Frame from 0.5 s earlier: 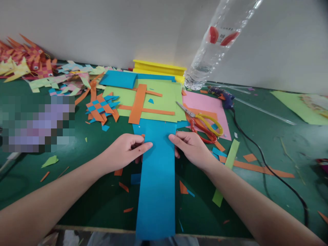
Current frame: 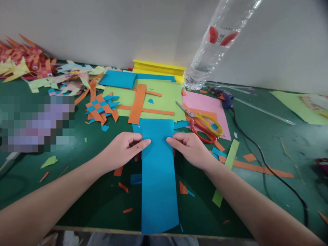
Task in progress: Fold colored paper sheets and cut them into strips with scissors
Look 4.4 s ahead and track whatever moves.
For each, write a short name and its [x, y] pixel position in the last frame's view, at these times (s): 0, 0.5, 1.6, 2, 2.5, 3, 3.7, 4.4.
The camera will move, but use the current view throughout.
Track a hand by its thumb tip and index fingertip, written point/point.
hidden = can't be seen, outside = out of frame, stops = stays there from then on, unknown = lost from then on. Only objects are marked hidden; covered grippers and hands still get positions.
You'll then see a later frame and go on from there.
long folded blue paper: [159, 171] [160, 171] [158, 163] [159, 159] [158, 154] [160, 153] [159, 147] [157, 141]

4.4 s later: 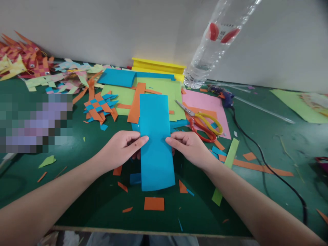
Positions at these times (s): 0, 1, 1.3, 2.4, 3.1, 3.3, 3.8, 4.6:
long folded blue paper: [156, 140] [155, 135] [156, 132] [152, 126] [144, 119] [144, 119] [144, 118] [141, 116]
left hand: [150, 138]/[135, 154] [150, 138]/[136, 153] [150, 137]/[136, 153] [147, 134]/[135, 150] [141, 128]/[133, 146] [141, 128]/[133, 146] [142, 128]/[134, 146] [139, 125]/[133, 144]
right hand: [164, 139]/[173, 152] [163, 140]/[175, 151] [163, 140]/[174, 151] [162, 142]/[175, 151] [162, 142]/[170, 150] stops

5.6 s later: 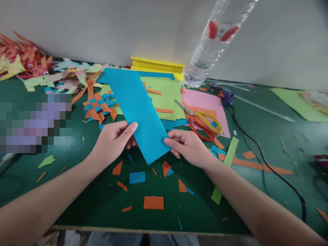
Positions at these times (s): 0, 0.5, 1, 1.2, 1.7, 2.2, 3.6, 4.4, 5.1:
long folded blue paper: [140, 115] [141, 116] [142, 118] [142, 119] [144, 117] [135, 113] [137, 134] [130, 136] [126, 138]
left hand: [137, 124]/[132, 143] [137, 124]/[131, 142] [133, 121]/[131, 138] [133, 121]/[130, 136] [135, 120]/[133, 125] [125, 115]/[127, 112] [138, 130]/[143, 124] [150, 154]/[160, 140] [148, 145]/[155, 141]
right hand: [162, 139]/[168, 147] [164, 137]/[173, 150] [164, 137]/[175, 152] [164, 136]/[174, 151] [162, 142]/[172, 153] [163, 141]/[161, 149] [162, 141]/[161, 148] [179, 122]/[172, 141] [204, 119]/[203, 116]

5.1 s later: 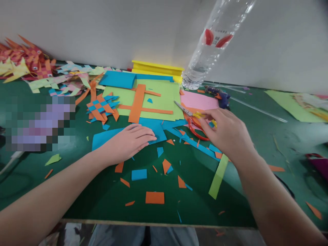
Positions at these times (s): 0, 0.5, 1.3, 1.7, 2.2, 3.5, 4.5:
red and yellow scissors: [197, 120] [195, 120] [187, 122] [164, 136] [163, 139] [177, 129] [180, 126]
left hand: [149, 143]/[156, 140] [148, 140]/[154, 131] [153, 143]/[159, 135] [162, 143]/[160, 142] [158, 142]/[155, 149] [87, 95]/[89, 97] [127, 109]/[124, 110]
right hand: [201, 120]/[201, 116] [195, 124]/[198, 118] [188, 130]/[192, 119] [170, 149]/[174, 134] [169, 152]/[174, 136] [180, 138]/[185, 125] [183, 135]/[187, 124]

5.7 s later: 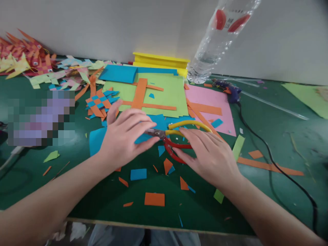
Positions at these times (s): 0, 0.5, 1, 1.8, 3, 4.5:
red and yellow scissors: [168, 137] [162, 142] [162, 144] [161, 146] [170, 137] [168, 140]
left hand: [155, 136]/[158, 127] [164, 141]/[155, 142] [153, 128]/[151, 133] [158, 135]/[155, 139] [155, 135]/[160, 138] [161, 147]/[162, 150]
right hand: [178, 145]/[178, 132] [170, 153]/[170, 140] [168, 154]/[172, 137] [172, 154]/[169, 142] [176, 145]/[179, 130] [173, 149]/[176, 135]

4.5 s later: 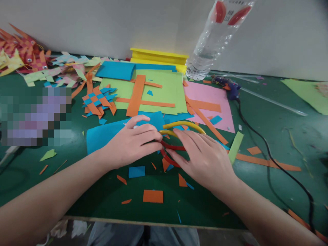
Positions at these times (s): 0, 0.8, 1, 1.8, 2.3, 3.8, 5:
left hand: [159, 144]/[161, 148] [158, 142]/[158, 145] [157, 142]/[160, 145] [159, 146]/[161, 146] [157, 141]/[159, 143] [148, 128]/[148, 132] [147, 131]/[148, 136]
right hand: [171, 146]/[175, 132] [171, 148]/[172, 130] [172, 146]/[173, 130] [171, 148]/[173, 130] [171, 147]/[173, 130] [178, 142]/[178, 126] [172, 149]/[171, 132]

